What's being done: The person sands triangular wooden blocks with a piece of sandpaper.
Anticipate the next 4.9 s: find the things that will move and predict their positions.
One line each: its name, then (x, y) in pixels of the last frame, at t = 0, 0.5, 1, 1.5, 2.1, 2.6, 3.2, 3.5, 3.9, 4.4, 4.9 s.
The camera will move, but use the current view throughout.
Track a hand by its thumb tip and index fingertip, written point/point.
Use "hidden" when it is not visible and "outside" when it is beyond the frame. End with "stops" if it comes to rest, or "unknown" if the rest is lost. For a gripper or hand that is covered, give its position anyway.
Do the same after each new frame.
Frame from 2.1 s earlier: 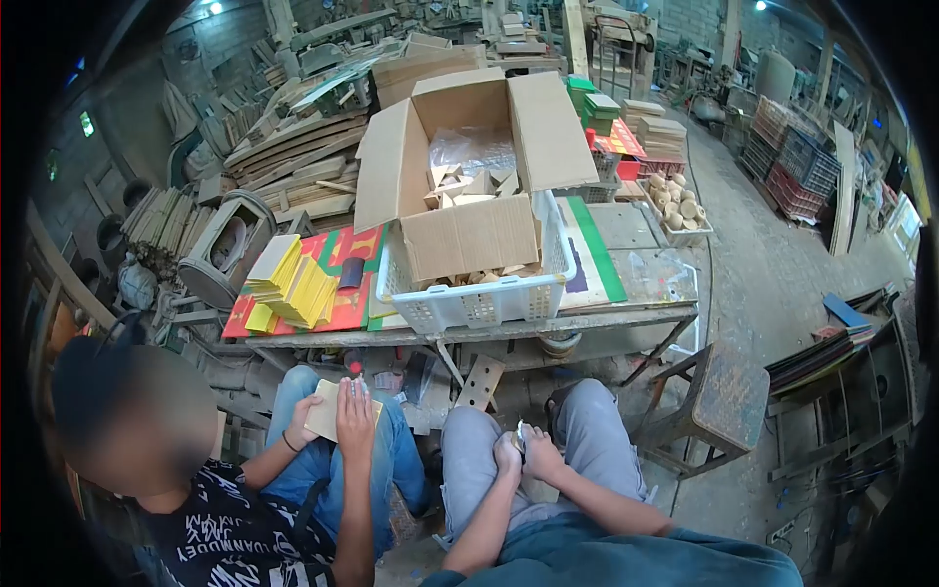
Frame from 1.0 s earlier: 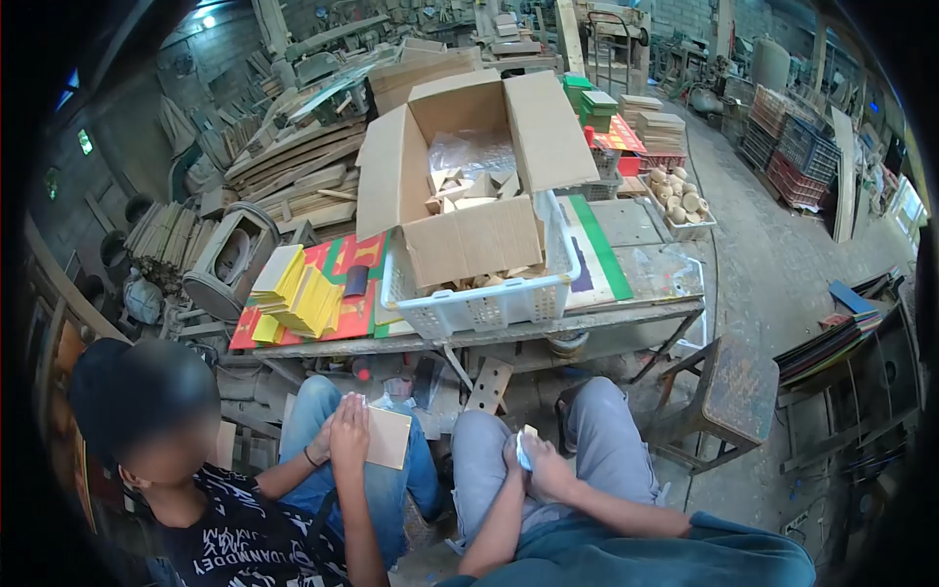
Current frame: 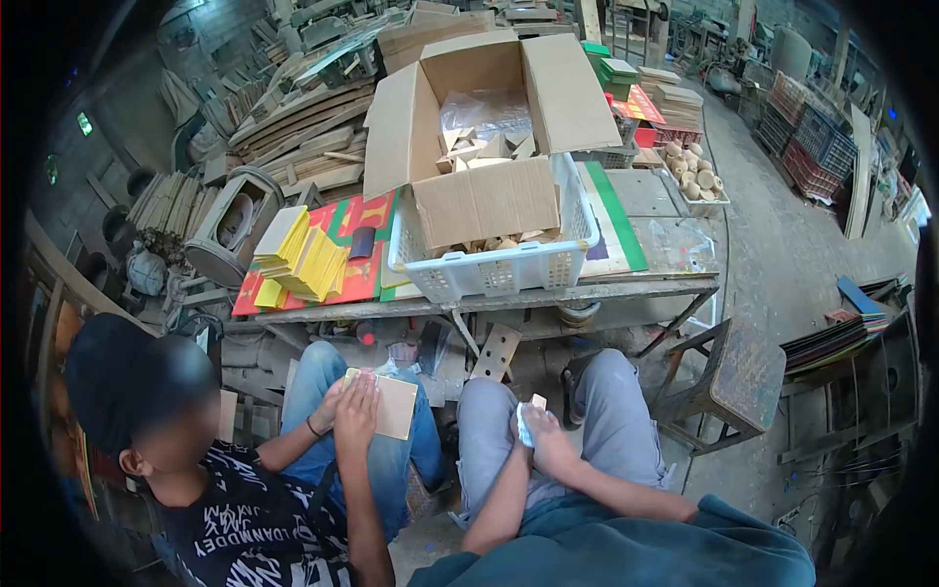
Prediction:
triangular wooden block: (538, 402) (535, 407) (536, 405) (530, 411) (530, 411) (533, 408) (524, 417) (536, 406) (537, 399) (545, 427) (537, 433)
piece of sandpaper: (524, 426) (538, 405) (525, 434) (540, 406) (542, 408) (550, 408) (544, 416) (528, 441) (597, 400) (605, 411) (596, 417)
left hand: (516, 396)/(526, 393) (524, 403)/(536, 398) (514, 408)/(524, 405) (519, 404)/(535, 398) (523, 399)/(534, 400) (525, 395)/(540, 393) (523, 402)/(537, 399) (516, 404)/(527, 401) (518, 398)/(529, 385) (550, 433)/(541, 413) (554, 446)/(533, 426)
right hand: (534, 430)/(529, 407) (549, 414)/(544, 388) (536, 442)/(528, 416) (548, 422)/(545, 391) (551, 420)/(547, 390) (564, 425)/(552, 392) (556, 427)/(542, 399) (543, 448)/(524, 423) (596, 415)/(588, 386) (598, 427)/(597, 392) (592, 429)/(587, 394)

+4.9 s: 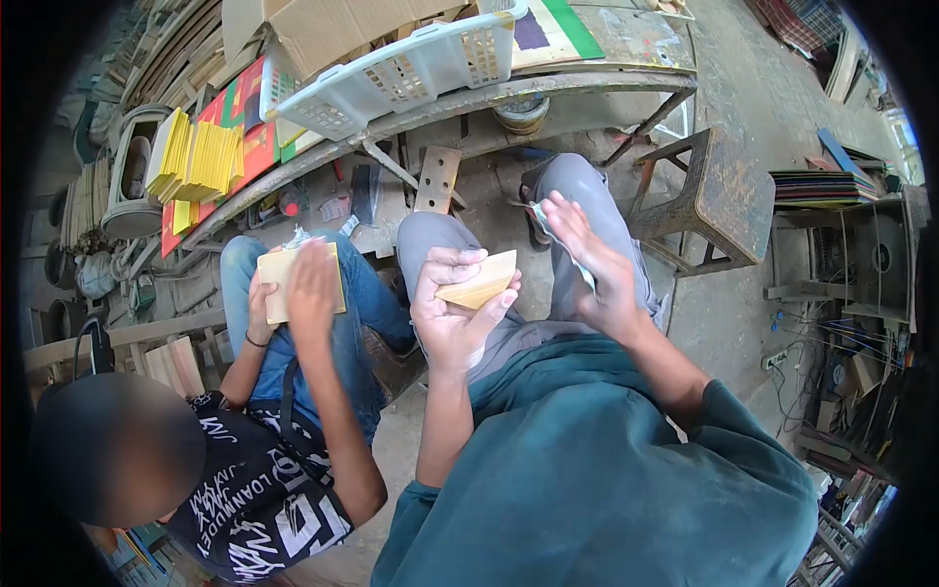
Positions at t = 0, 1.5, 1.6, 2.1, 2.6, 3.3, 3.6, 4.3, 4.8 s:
triangular wooden block: (481, 282) (499, 276) (480, 260) (495, 257) (488, 281) (487, 294) (491, 282) (490, 278) (499, 278)
piece of sandpaper: (565, 247) (512, 253) (510, 287) (529, 287) (521, 297) (521, 275) (525, 254) (547, 313) (603, 247)
left hand: (511, 297)/(474, 274) (524, 276)/(495, 241) (502, 267)/(483, 239) (513, 272)/(490, 239) (510, 286)/(488, 257) (490, 302)/(485, 259) (492, 295)/(483, 251) (513, 309)/(495, 248) (501, 321)/(488, 250)
right hand: (562, 264)/(546, 214) (525, 282)/(507, 211) (524, 315)/(495, 248) (540, 308)/(524, 244) (527, 313)/(511, 260) (527, 285)/(498, 249) (533, 261)/(500, 240) (552, 320)/(520, 305) (596, 254)/(583, 234)

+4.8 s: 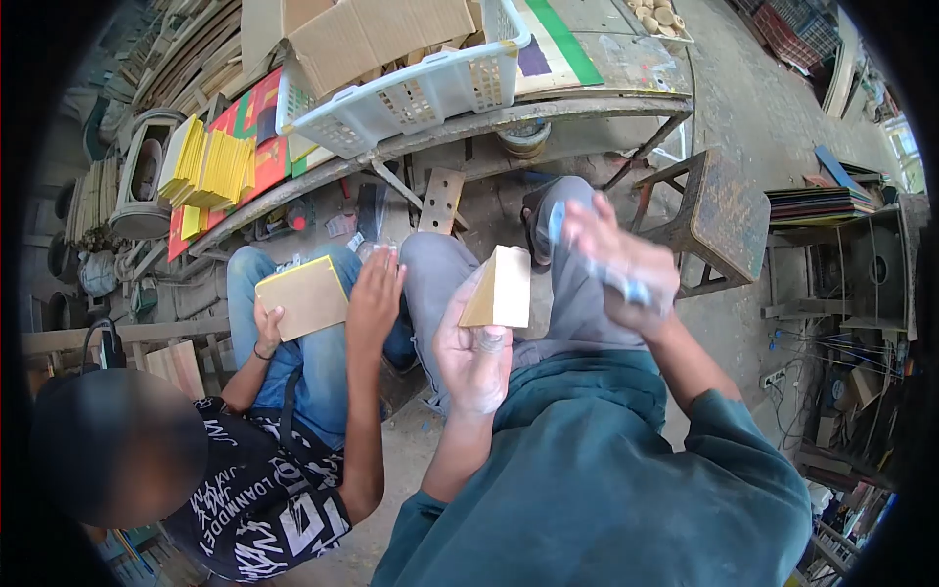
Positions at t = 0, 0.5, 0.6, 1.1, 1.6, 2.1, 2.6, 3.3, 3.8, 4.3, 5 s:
triangular wooden block: (499, 289) (492, 303) (502, 292) (502, 288) (509, 281) (510, 335) (500, 294) (496, 282) (494, 298) (519, 308) (484, 296)
piece of sandpaper: (594, 261) (559, 308) (549, 379) (627, 228) (604, 255) (572, 286) (618, 287) (551, 343) (589, 261) (562, 307) (523, 331)
left hand: (500, 328)/(489, 265) (502, 334)/(499, 270) (492, 330)/(493, 275) (494, 330)/(486, 258) (499, 320)/(496, 259) (545, 353)/(506, 313) (526, 331)/(491, 275) (518, 313)/(506, 268) (499, 319)/(487, 273) (548, 315)/(519, 278) (502, 316)/(494, 269)
right hand: (588, 268)/(575, 249) (558, 305)/(530, 287) (555, 380)/(520, 368) (600, 220)/(579, 197) (605, 260)/(590, 234) (576, 295)/(556, 266) (593, 285)/(579, 264) (563, 334)/(538, 315) (584, 266)/(561, 233) (562, 321)/(546, 289) (537, 341)/(502, 321)

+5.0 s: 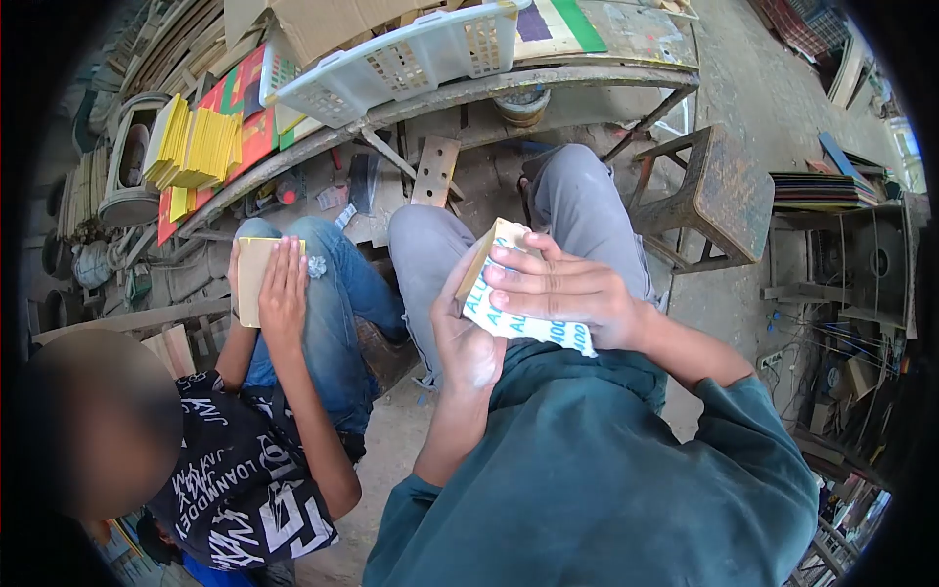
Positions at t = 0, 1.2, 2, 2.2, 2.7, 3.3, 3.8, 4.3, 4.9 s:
piece of sandpaper: (521, 305) (602, 204) (538, 279) (550, 297) (557, 273) (559, 255) (552, 286) (548, 327) (562, 271)
left hand: (498, 289)/(490, 237) (480, 310)/(474, 236) (494, 298)/(486, 239) (501, 309)/(490, 243) (503, 302)/(491, 237) (494, 286)/(489, 229) (486, 292)/(476, 229) (476, 291)/(470, 227) (473, 295)/(473, 233)
right hand: (536, 316)/(498, 295) (587, 202)/(562, 173) (543, 300)/(516, 275) (555, 320)/(526, 291) (551, 316)/(529, 295) (562, 290)/(529, 254) (558, 301)/(530, 275) (549, 319)/(517, 299) (552, 286)/(525, 267)

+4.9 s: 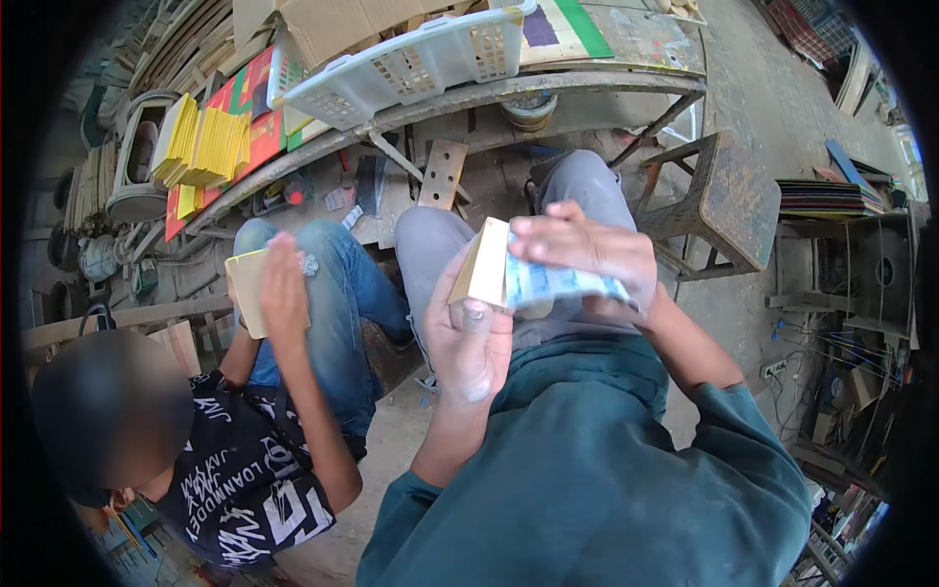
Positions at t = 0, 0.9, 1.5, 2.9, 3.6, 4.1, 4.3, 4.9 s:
triangular wooden block: (484, 267) (467, 263) (457, 262) (479, 271) (502, 284) (507, 276) stops
piece of sandpaper: (562, 282) (543, 288) (511, 295) (501, 280) (522, 285) (525, 271) stops
left hand: (473, 303)/(476, 241) (471, 306)/(471, 240) (468, 286)/(453, 236) (494, 273)/(475, 251) (513, 284)/(504, 263) stops
right hand: (552, 296)/(525, 277) (544, 299)/(514, 263) (520, 303)/(485, 285) (510, 298)/(487, 269) (525, 296)/(503, 265) (528, 286)/(512, 257) (528, 280)/(511, 252) (520, 285)/(512, 253)

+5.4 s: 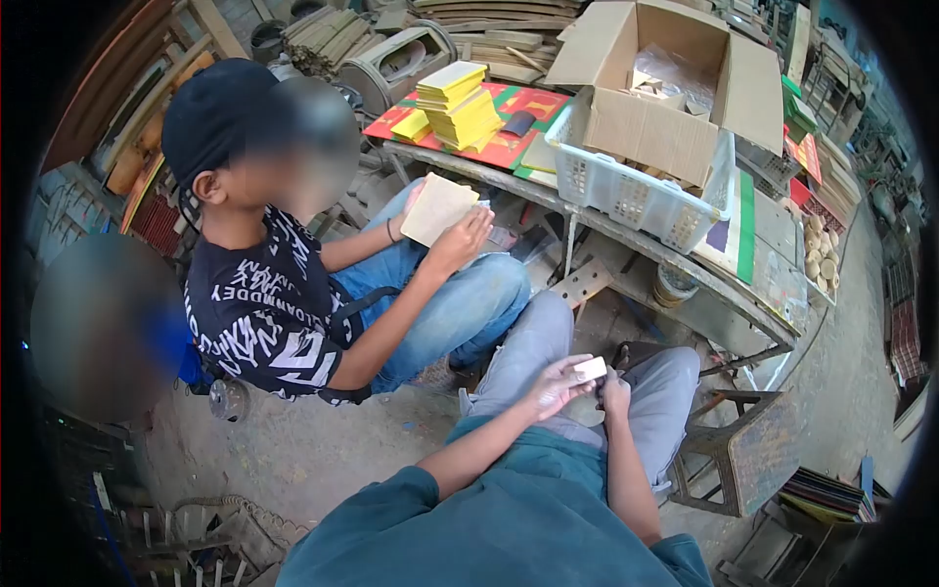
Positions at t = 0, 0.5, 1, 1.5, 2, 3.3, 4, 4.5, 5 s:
triangular wooden block: (588, 370) (601, 338) (596, 344) (600, 355) (606, 342) (591, 342) (590, 364) (582, 355) (598, 367)
piece of sandpaper: (606, 382) hidden hidden hidden (592, 401) (640, 373) (596, 365) (592, 371) (614, 372)
left hand: (582, 375)/(590, 358) (598, 338)/(604, 332) (595, 341)/(593, 340) (603, 346)/(600, 345) (607, 340)/(605, 339) (590, 338)/(593, 333) (596, 360)/(600, 351) (589, 354)/(584, 348) (607, 375)/(596, 353)
right hand: (607, 369)/(599, 384) (569, 461)/(568, 460) (579, 458)/(580, 457) (571, 445)/(571, 437) (578, 430)/(576, 417) (635, 375)/(641, 359) (599, 381)/(601, 348) (596, 382)/(593, 348) (608, 384)/(615, 354)

